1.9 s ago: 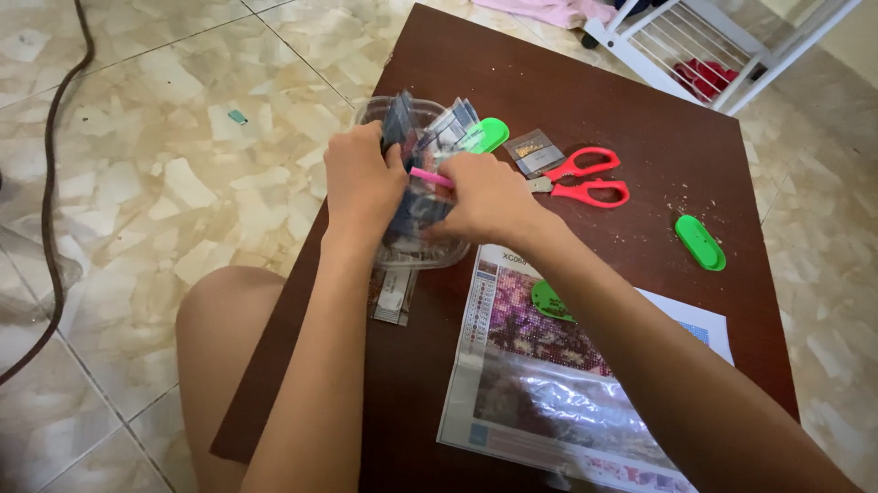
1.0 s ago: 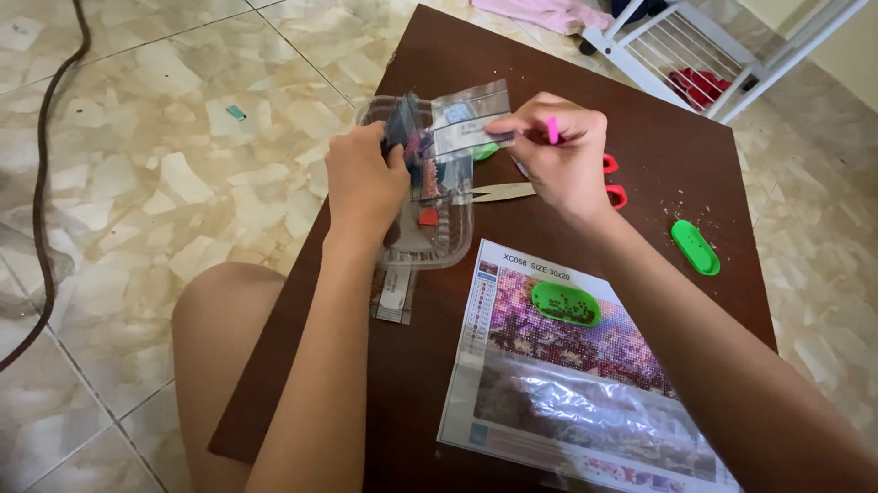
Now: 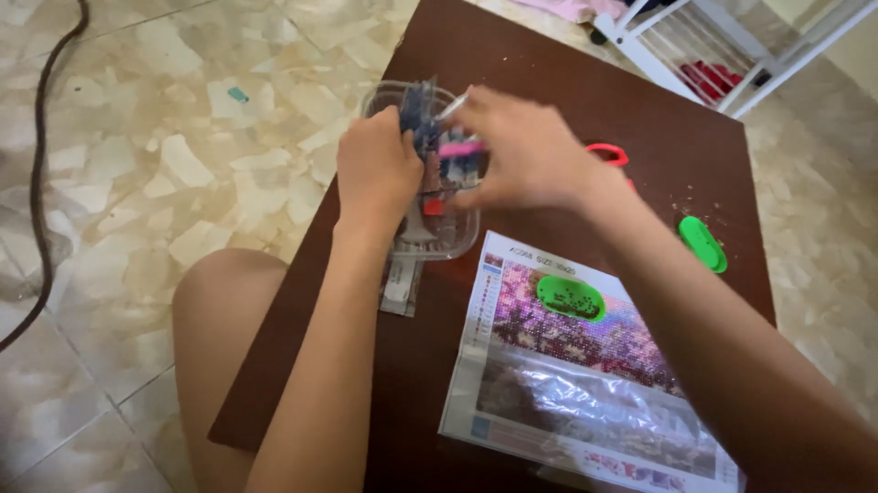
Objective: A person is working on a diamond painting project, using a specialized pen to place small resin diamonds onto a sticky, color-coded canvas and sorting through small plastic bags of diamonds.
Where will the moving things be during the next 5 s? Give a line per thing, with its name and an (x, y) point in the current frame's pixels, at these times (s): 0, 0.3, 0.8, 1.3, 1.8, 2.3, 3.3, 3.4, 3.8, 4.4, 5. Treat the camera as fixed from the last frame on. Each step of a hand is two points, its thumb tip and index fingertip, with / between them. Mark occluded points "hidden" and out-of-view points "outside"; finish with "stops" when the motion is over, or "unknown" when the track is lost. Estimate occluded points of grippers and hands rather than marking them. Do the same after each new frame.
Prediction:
pink diamond painting pen: (462, 148) (455, 164) (508, 82) (502, 74) (433, 69) (453, 155) (505, 66) (515, 60) (507, 61) (519, 88) (470, 92)
left hand: (401, 134)/(399, 149) (400, 137)/(394, 150) (397, 135)/(390, 157) (398, 135)/(389, 155) (413, 142)/(403, 146) (398, 129)/(392, 147) (391, 128)/(389, 153) (398, 127)/(395, 154) (406, 127)/(394, 154) (404, 136)/(395, 143) (419, 148)/(405, 142)
right hand: (449, 210)/(445, 131) (459, 203)/(461, 171) (469, 113)/(499, 134) (475, 98)/(469, 122) (413, 85)/(426, 130) (458, 188)/(460, 163) (475, 102)/(496, 116) (484, 95)/(495, 113) (478, 98)/(495, 116) (498, 104)/(509, 136) (440, 127)/(451, 151)

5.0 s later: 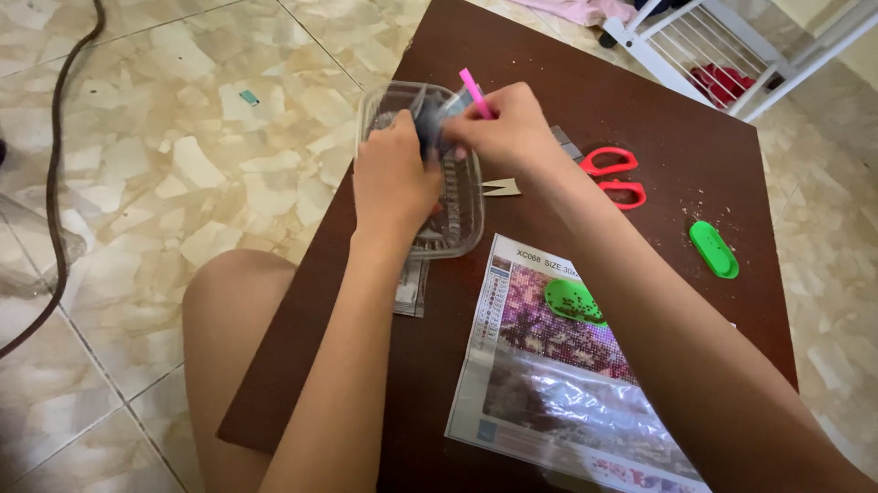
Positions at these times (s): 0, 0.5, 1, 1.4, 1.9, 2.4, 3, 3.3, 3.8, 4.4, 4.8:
pink diamond painting pen: (477, 96) (500, 73) (549, 90) (568, 73) (575, 55) (667, 97) (828, 317) (834, 335) (808, 404) (727, 367) (724, 398)
small clear bag of purple diamonds: hidden hidden (472, 130) (493, 142) (502, 133) (584, 174) (726, 365) (747, 365) (762, 367) (690, 325) (646, 362)
left hand: (426, 151)/(412, 145) (411, 141)/(406, 131) (409, 140)/(404, 143) (408, 142)/(403, 149) (410, 143)/(407, 148) (470, 148)/(432, 120) (590, 198)/(525, 112) (731, 399)/(746, 332) (747, 369)/(749, 354) (666, 308)/(655, 293) (557, 285)/(655, 287)
right hand: (447, 130)/(458, 154) (477, 109)/(479, 109) (499, 131)/(495, 127) (514, 132)/(517, 115) (522, 110)/(522, 100) (608, 146)/(601, 132) (753, 337)/(743, 327) (760, 343)/(763, 324) (775, 366)/(732, 380) (670, 339)/(681, 371) (637, 393)/(660, 433)

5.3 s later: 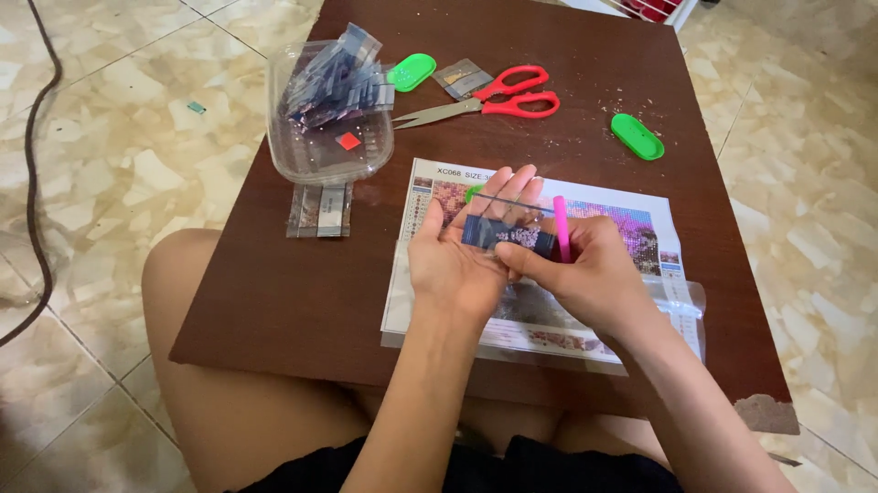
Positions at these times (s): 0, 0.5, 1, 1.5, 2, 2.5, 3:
pink diamond painting pen: (562, 230) (563, 232) (580, 223) (517, 222) (443, 116) (386, 18) (311, 35)
small clear bag of purple diamonds: (508, 230) (512, 230) (535, 205) (484, 198) (385, 139) (337, 61) hidden
left hand: (434, 195)/(510, 168) (435, 195)/(514, 169) (434, 182)/(501, 150) (472, 164)/(482, 149) (373, 149)/(374, 138) (167, 159)/(209, 119) (142, 169)/(186, 132)
right hand: (496, 251)/(511, 268) (482, 257)/(492, 245) (522, 227)/(514, 237) (487, 189)/(464, 206) (377, 168)/(402, 148) (347, 59)/(352, 69) (294, 53)/(302, 52)

